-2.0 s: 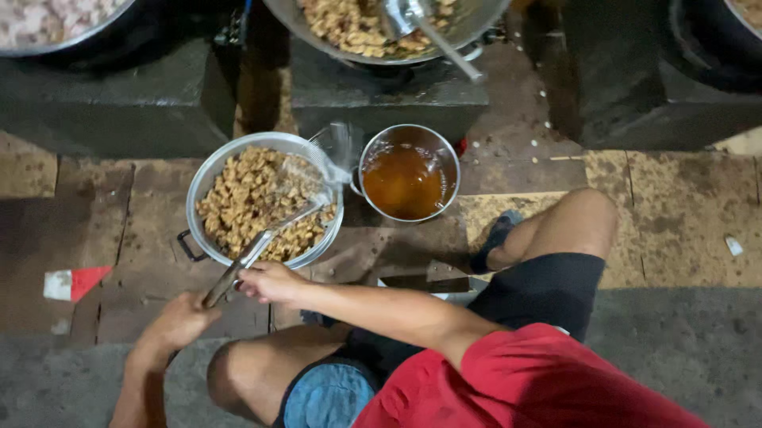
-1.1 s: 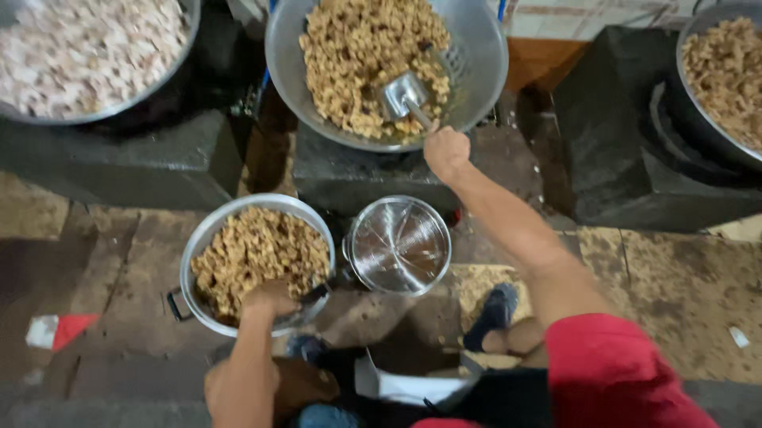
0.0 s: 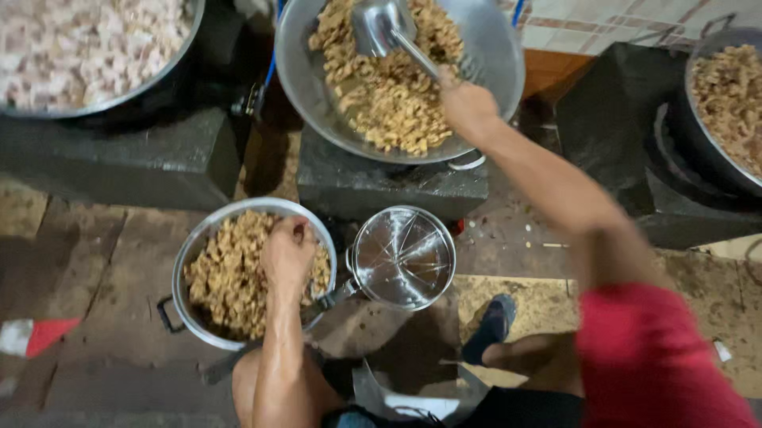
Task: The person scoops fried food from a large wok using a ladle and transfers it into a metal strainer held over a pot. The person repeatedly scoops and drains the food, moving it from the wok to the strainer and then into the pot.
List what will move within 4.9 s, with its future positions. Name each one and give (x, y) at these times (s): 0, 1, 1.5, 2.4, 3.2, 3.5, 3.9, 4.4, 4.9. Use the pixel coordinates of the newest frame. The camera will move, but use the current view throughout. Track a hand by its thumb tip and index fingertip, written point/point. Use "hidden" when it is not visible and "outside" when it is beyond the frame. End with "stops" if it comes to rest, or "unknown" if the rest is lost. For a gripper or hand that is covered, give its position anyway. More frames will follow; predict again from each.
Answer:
steel ladle: (391, 32) (459, 61) (391, 89) (442, 109) (439, 248) (442, 238) (442, 248) (459, 111) (435, 72)
left hand: (309, 228)/(304, 222) (309, 230)/(301, 221) (309, 231)/(304, 218) (315, 220)/(308, 220) (315, 238)/(310, 234) (313, 238)/(308, 233) (319, 238)/(315, 233) (322, 236)/(318, 232) (315, 239)/(311, 234)
right hand: (458, 97)/(450, 69) (462, 119)/(468, 112) (421, 138)/(419, 139) (479, 183)/(472, 183) (468, 325)/(468, 319) (483, 331)/(485, 300) (482, 333)/(476, 325) (521, 200)/(524, 214) (438, 132)/(440, 129)

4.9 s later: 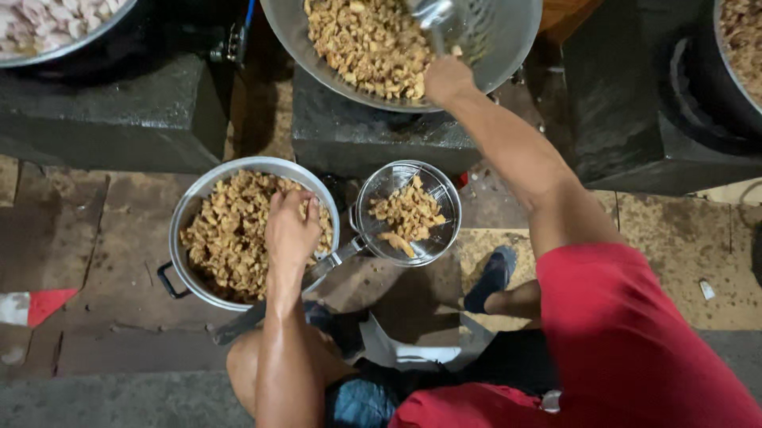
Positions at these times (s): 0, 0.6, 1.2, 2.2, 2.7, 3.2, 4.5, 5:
steel ladle: (432, 17) (370, 29) (360, 24) (440, 200) (447, 193) (453, 204) (366, 47) (345, 18)
right hand: (436, 87)/(438, 84) (383, 88)/(378, 90) (389, 70)/(387, 81) (486, 288)/(479, 275) (483, 290)/(490, 260) (511, 289)/(490, 287) (389, 110)/(393, 113) (371, 60)/(381, 67)

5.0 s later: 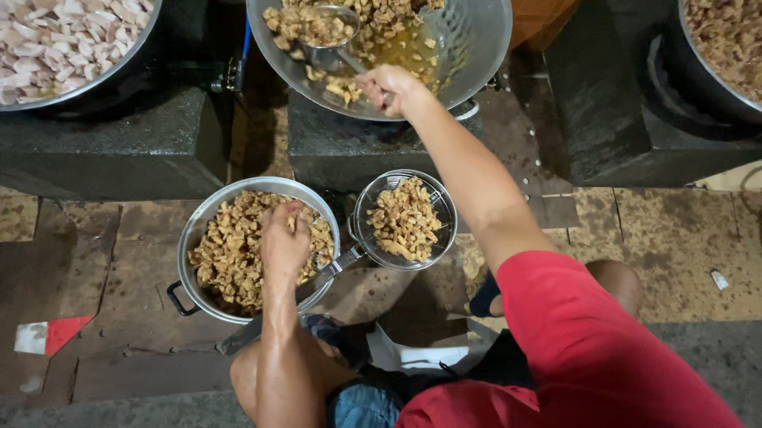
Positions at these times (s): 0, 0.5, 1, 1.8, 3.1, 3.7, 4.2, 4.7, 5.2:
steel ladle: (331, 39) (406, 91) (437, 207) (441, 184) (387, 39) (317, 35) (370, 54) (437, 167) (445, 201)
left hand: (299, 216)/(297, 204) (302, 219)/(299, 210) (312, 239)/(310, 230) (314, 239)/(318, 231) (311, 225)/(312, 213) (305, 226)/(306, 214) (301, 224)/(303, 213) (307, 235)/(310, 226) (307, 240)/(312, 230)
right hand: (358, 77)/(368, 83) (473, 163)/(464, 163) (493, 286)/(490, 264) (493, 289)/(497, 253) (393, 113)/(393, 111) (337, 76)/(344, 85) (412, 105)/(411, 112) (521, 259)/(507, 253) (478, 281)/(474, 273)

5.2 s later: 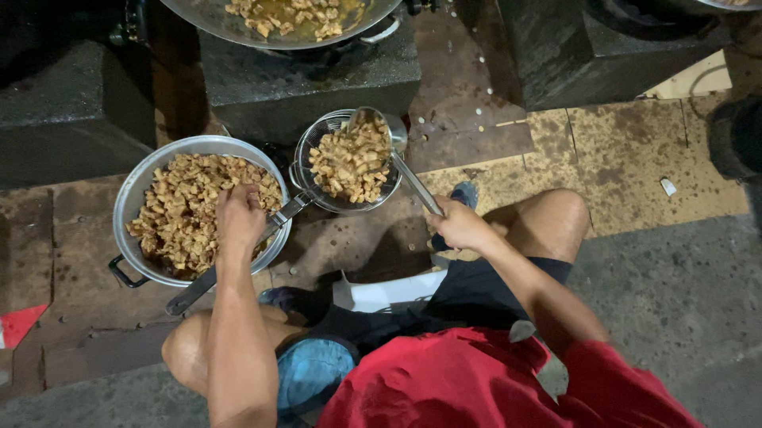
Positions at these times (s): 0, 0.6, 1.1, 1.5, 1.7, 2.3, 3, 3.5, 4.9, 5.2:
steel ladle: (387, 140) (373, 135) (369, 128) (388, 136) (384, 55) (330, 3) outside outside (346, 78) (387, 143)
right hand: (429, 218)/(426, 211) (422, 220)/(423, 195) (431, 215)/(431, 186) (469, 218)/(451, 212) (497, 166)/(481, 164) (414, 14)/outside (336, 45)/(339, 47) (270, 38)/(274, 52) (448, 173)/(428, 165) (445, 225)/(441, 218)

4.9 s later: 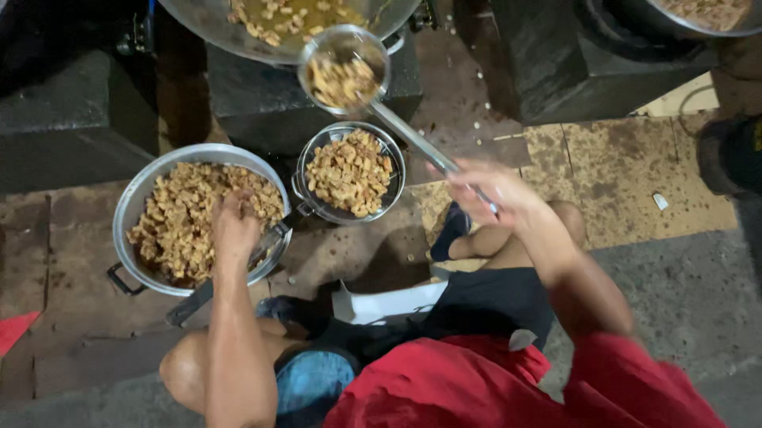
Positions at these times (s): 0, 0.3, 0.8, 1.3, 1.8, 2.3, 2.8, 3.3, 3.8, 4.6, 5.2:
steel ladle: (355, 83) (391, 148) (397, 141) (374, 151) (381, 138) (372, 37) outside outside outside (374, 148) (372, 134)
left hand: (247, 203)/(248, 193) (257, 206)/(260, 198) (251, 212)/(254, 202) (251, 211)/(254, 200) (256, 211)/(258, 202) (262, 197)/(265, 188) (254, 195)/(256, 190) (251, 198)/(252, 187) (245, 194)/(245, 188) (254, 207)/(256, 201) (252, 211)/(256, 203)
right hand: (454, 179)/(434, 171) (449, 231)/(444, 224) (434, 223)/(436, 212) (434, 244)/(435, 210) (438, 229)/(438, 202) (467, 153)/(456, 160) (370, 52)/(376, 44) (288, 70)/(286, 77) (302, 40)/(308, 52) (436, 228)/(429, 212) (446, 231)/(445, 198)

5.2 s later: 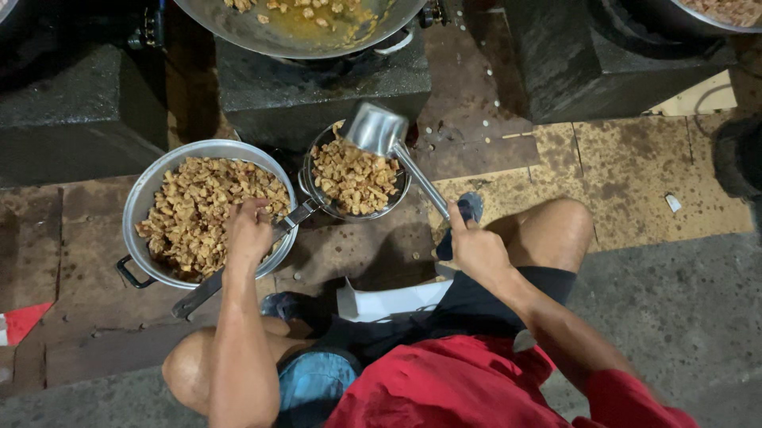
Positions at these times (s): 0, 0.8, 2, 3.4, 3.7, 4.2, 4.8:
steel ladle: (381, 134) outside outside (373, 74) (388, 151) (386, 133) (403, 147)
left hand: (260, 210)/(263, 201) (264, 213)/(265, 201) (252, 200)/(256, 198) (260, 208)/(261, 204) (267, 215)/(270, 210) stops
right hand: (454, 233)/(453, 199) (413, 40)/(420, 46) (272, 42)/(279, 55) (459, 176)/(455, 180) (442, 229)/(439, 206) (450, 238)/(453, 205) (465, 235)/(449, 228)

